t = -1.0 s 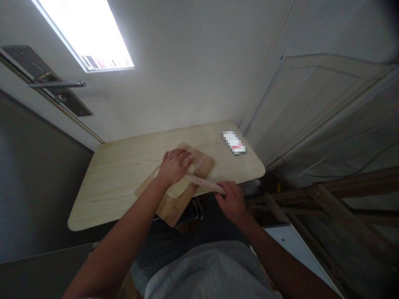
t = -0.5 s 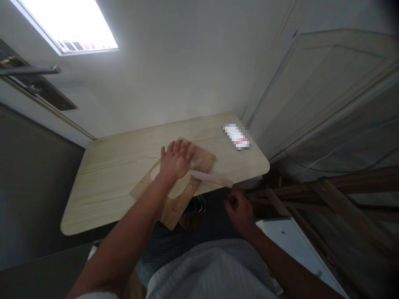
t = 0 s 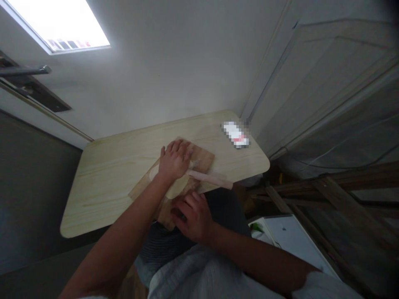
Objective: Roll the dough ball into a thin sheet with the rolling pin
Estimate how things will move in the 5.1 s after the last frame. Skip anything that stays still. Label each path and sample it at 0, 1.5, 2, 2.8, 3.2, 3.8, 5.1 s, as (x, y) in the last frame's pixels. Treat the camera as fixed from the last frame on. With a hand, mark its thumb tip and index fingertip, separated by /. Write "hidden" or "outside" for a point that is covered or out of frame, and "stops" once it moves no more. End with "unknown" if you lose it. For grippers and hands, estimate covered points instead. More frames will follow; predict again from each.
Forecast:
wooden rolling pin: (201, 176) (197, 194) (200, 180) (205, 162) (201, 177) (195, 194) (192, 164)
wooden cutting board: (173, 180) (173, 180) (173, 180) (173, 180) (173, 180) (173, 180) (183, 178)
flattened dough sheet: (172, 179) (173, 173) (171, 178) (174, 179) (170, 179) (171, 171) (183, 176)
left hand: (191, 152)/(190, 144) (179, 184)/(181, 168) (187, 162)/(182, 148) (196, 129)/(192, 130) (187, 155)/(187, 148) (180, 196)/(177, 181) (181, 157)/(178, 154)
right hand: (172, 215)/(174, 207) (179, 227)/(173, 214) (181, 226)/(173, 213) (181, 225)/(172, 213) (181, 225)/(173, 212) (181, 226)/(173, 214) (205, 182)/(202, 178)

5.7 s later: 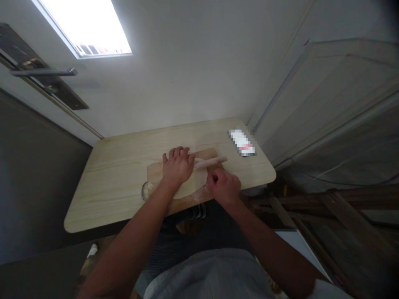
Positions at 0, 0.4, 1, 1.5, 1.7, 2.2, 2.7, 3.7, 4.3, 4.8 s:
wooden rolling pin: (199, 165) (196, 156) (197, 166) (199, 180) (199, 183) (190, 160) (191, 163) (198, 179) (197, 163) (201, 187)
left hand: (193, 155)/(190, 150) (187, 137)/(186, 141) (191, 157)/(190, 152) (196, 181)/(194, 166) (197, 190)/(192, 171) (183, 152)/(178, 144) (186, 157)/(182, 151) (192, 176)/(191, 160) (193, 154)/(189, 143) (197, 197)/(192, 175)
right hand: (212, 174)/(214, 179) (213, 174)/(214, 178) (211, 170)/(215, 175) (213, 191)/(215, 187) (213, 198)/(214, 188) (212, 200)/(215, 188) (211, 200)/(216, 187) (215, 200)/(216, 188) stops

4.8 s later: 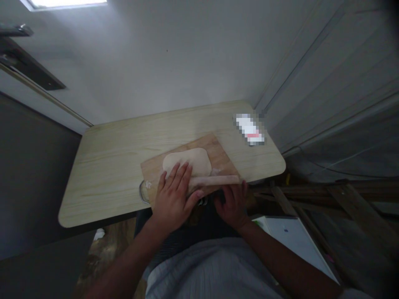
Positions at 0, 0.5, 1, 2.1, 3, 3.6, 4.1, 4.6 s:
wooden rolling pin: (203, 181) (203, 152) (209, 184) (209, 178) (214, 161) (215, 158) (214, 153) (217, 185)
left hand: (198, 192)/(193, 167) (202, 133)/(196, 123) (206, 197)/(200, 169) (217, 190)/(205, 164) (222, 153)/(214, 135) (222, 146)/(217, 133) (217, 135)/(207, 126) (223, 195)/(213, 170)
right hand: (217, 195)/(219, 182) (218, 194)/(219, 181) (217, 194)/(220, 181) (229, 197)/(228, 186) (225, 198)/(225, 189) (219, 202)/(218, 187) (218, 203)/(217, 187) (222, 226)/(217, 214)

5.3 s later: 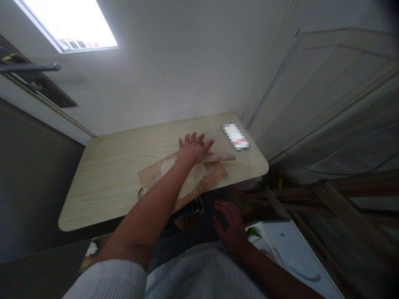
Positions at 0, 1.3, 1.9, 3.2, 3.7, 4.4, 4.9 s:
wooden rolling pin: (208, 158) (207, 187) (209, 170) (158, 154) (180, 162) (185, 163) (185, 161)
left hand: (212, 145)/(206, 136) (212, 196)/(202, 175) (215, 174)/(209, 160) (164, 157)/(162, 159) (187, 161)/(179, 159) (192, 162)/(187, 153) (192, 157)/(181, 150)
right hand: (218, 217)/(214, 207) (212, 226)/(206, 217) (210, 203)/(207, 199) (199, 172)/(199, 164) stops

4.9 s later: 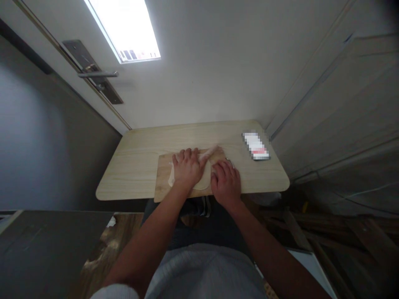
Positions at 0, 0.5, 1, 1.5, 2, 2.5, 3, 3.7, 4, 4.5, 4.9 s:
wooden rolling pin: (199, 161) (196, 157) (194, 156) (193, 158) (196, 157) (196, 154) (197, 157) (201, 162) (195, 152) (197, 155) (199, 158)
left hand: (207, 159)/(198, 150) (205, 153)/(198, 150) (199, 158)/(195, 157) (194, 161)/(189, 154) (195, 158)/(191, 153) (191, 153)/(186, 146) (190, 152)/(186, 145) (198, 162)/(193, 153) (189, 147)/(186, 142) (192, 149)/(189, 143) (196, 156)/(193, 148)

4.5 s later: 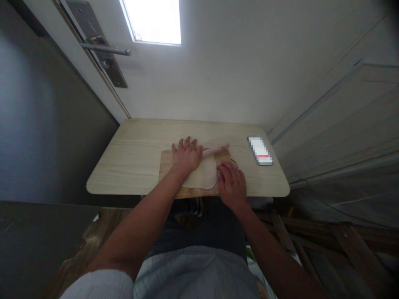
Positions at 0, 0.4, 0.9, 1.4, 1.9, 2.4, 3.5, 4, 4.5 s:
wooden rolling pin: (204, 154) (207, 157) (202, 151) (210, 166) (200, 150) (210, 163) (211, 167) (211, 173) (206, 151)
left hand: (201, 147)/(196, 140) (206, 155)/(200, 147) (200, 145)/(197, 141) (213, 173)/(206, 156) (197, 137)/(194, 132) (213, 167)/(209, 154) (217, 176)/(210, 159) (219, 190)/(213, 169) (209, 148)/(204, 141)
right hand: (220, 174)/(218, 168) (221, 178)/(228, 166) (222, 177)/(226, 166) (222, 177)/(229, 166) (223, 177)/(227, 167) (222, 177)/(228, 167) (225, 176)/(232, 169) (230, 196)/(231, 186) (221, 193)/(223, 180)

